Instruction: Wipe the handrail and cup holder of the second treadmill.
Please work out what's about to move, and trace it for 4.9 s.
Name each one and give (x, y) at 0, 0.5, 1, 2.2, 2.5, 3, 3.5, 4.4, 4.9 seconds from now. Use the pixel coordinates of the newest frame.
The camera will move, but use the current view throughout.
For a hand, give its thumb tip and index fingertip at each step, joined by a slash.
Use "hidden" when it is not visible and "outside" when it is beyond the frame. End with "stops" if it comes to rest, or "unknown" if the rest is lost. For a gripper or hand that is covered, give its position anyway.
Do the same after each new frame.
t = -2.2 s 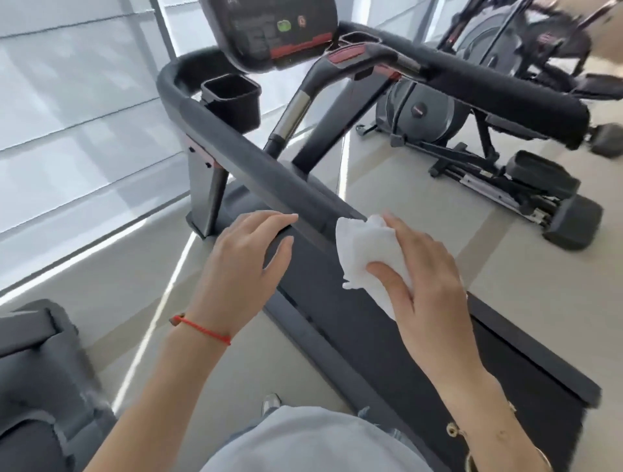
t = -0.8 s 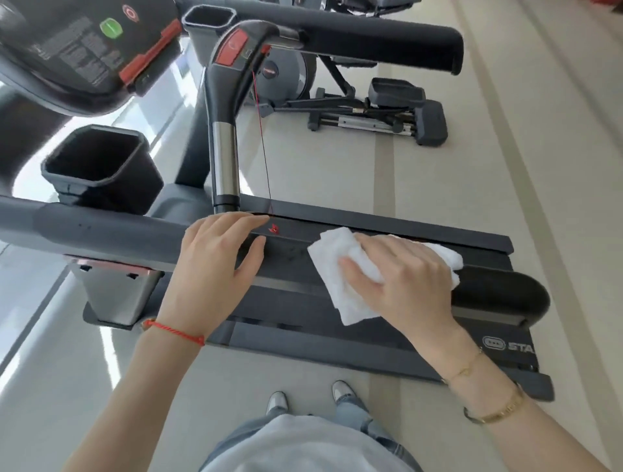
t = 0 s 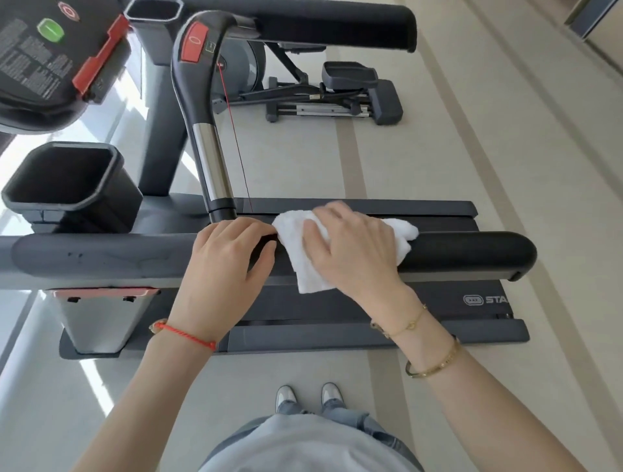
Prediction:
white cleaning cloth: (329, 247) (366, 253) (450, 256) (496, 259) (491, 246) (399, 255) (269, 250) (160, 255) (66, 258)
left hand: (267, 246)/(273, 236) (304, 245)/(307, 239) (374, 248)/(375, 235) (400, 251)/(400, 237) (401, 250)/(401, 237) (326, 250)/(326, 231) (178, 247)/(183, 225) outside/(5, 233) outside/(5, 239)
right hand: (315, 217)/(321, 222) (338, 235)/(335, 223) (435, 245)/(431, 225) (493, 248)/(486, 227) (487, 218)/(477, 227) (370, 254)/(375, 217) (234, 234)/(250, 214) (127, 240)/(149, 216) (28, 253)/(45, 215)

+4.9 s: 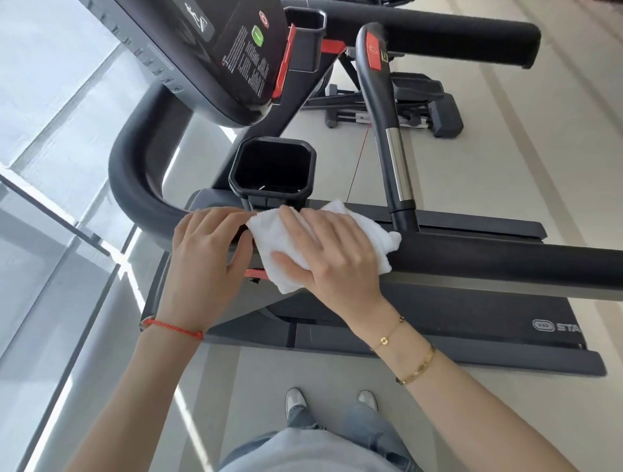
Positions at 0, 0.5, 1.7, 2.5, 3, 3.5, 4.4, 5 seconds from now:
white cleaning cloth: (310, 245) (452, 257) (328, 129) (291, 158) (300, 164) (299, 179) (288, 157) (288, 159)
left hand: (244, 234)/(251, 223) (331, 239)/(337, 228) (225, 163)/(225, 147) (239, 161)/(238, 144) (240, 162)/(239, 145) (239, 157)/(241, 132) (239, 159)/(238, 141) (239, 157)/(238, 140)
right hand: (282, 237)/(295, 205) (441, 236)/(446, 222) (323, 100)/(335, 120) (282, 147)/(280, 128) (291, 148)/(294, 133) (294, 176)/(318, 142) (281, 146)/(275, 127) (281, 150)/(276, 126)

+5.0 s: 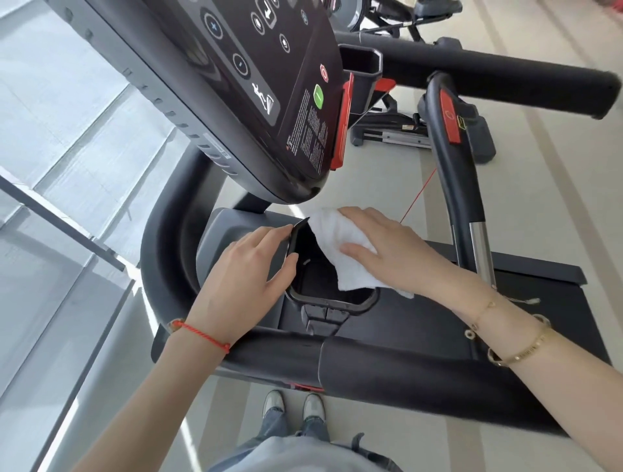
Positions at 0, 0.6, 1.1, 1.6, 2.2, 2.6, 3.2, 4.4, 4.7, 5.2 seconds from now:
white cleaning cloth: (349, 249) (356, 262) (361, 264) (338, 242) (363, 252) (351, 310) (345, 313) (346, 249) (337, 244) (337, 243)
left hand: (295, 254)/(293, 227) (295, 256)/(293, 228) (295, 256)/(294, 228) (295, 258)/(295, 233) (293, 256)/(293, 229) (284, 247)/(293, 230) (284, 252)/(294, 235) (288, 256)/(294, 230) stops
right hand: (341, 239)/(335, 207) (353, 251)/(364, 215) (352, 251)/(368, 219) (337, 234)/(329, 209) (360, 238)/(368, 222) (344, 326)/(333, 276) (332, 315)/(341, 300) (343, 237)/(342, 205) (338, 231)/(334, 210) (337, 229)/(335, 214)

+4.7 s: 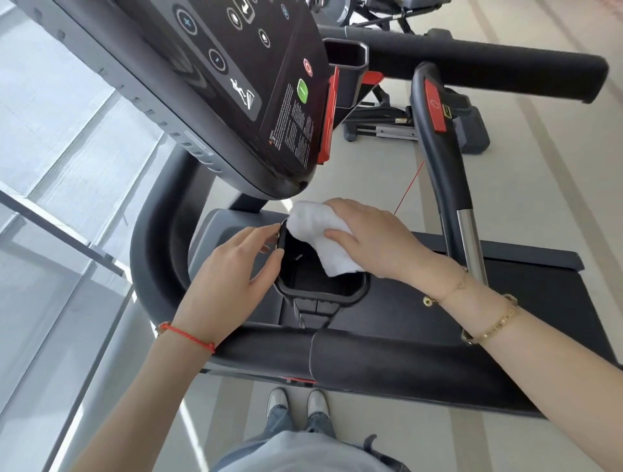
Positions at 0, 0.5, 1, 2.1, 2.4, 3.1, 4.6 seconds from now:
white cleaning cloth: (326, 236) (326, 236) (309, 235) (348, 269) (337, 239) (312, 233) (333, 238)
right hand: (327, 224)/(322, 202) (325, 222)/(324, 207) (308, 218)/(309, 206) (346, 263)/(364, 238) (329, 220)/(330, 209) (307, 217)/(304, 205) (327, 220)/(331, 212)

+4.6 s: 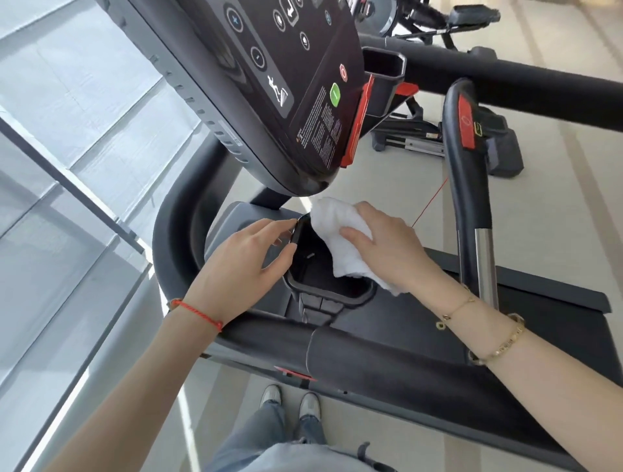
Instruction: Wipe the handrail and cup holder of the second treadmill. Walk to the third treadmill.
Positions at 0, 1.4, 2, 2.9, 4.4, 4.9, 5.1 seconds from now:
white cleaning cloth: (347, 240) (327, 297) (349, 255) (360, 269) outside hidden hidden
left hand: (293, 244)/(299, 219) (285, 234)/(303, 219) (298, 255)/(299, 217) (296, 255)/(299, 220) outside unknown
right hand: (343, 222)/(348, 215) (317, 286)/(328, 271) (346, 230)/(359, 203) (356, 258)/(386, 232) outside unknown

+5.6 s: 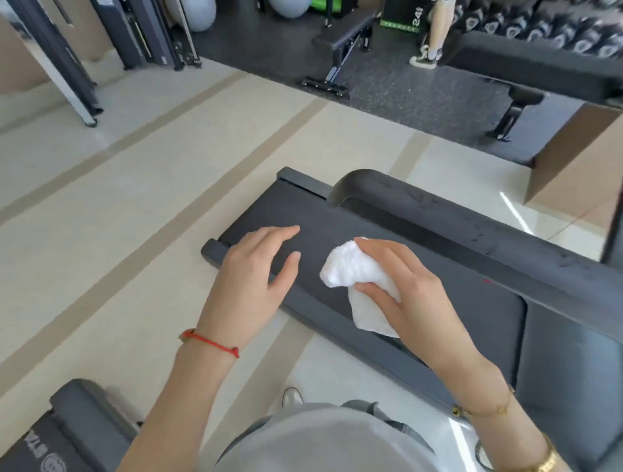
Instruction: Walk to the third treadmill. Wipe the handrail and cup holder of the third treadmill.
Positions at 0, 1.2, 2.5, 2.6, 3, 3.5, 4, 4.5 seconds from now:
white cleaning cloth: (363, 282) (446, 225) (383, 193) (385, 191) (368, 190) (378, 187) (432, 211) (559, 267)
left hand: (293, 255)/(296, 230) (359, 174)/(364, 167) (340, 182)/(352, 174) (338, 182)/(352, 172) (332, 192)/(339, 188) (344, 180)/(353, 178) (388, 186)/(399, 188) (473, 212)/(479, 215)
right hand: (362, 281)/(359, 243) (430, 204)/(438, 192) (377, 164)/(378, 171) (382, 168)/(384, 154) (355, 173)/(359, 166) (374, 166)/(375, 149) (438, 190)/(435, 191) (572, 241)/(558, 242)

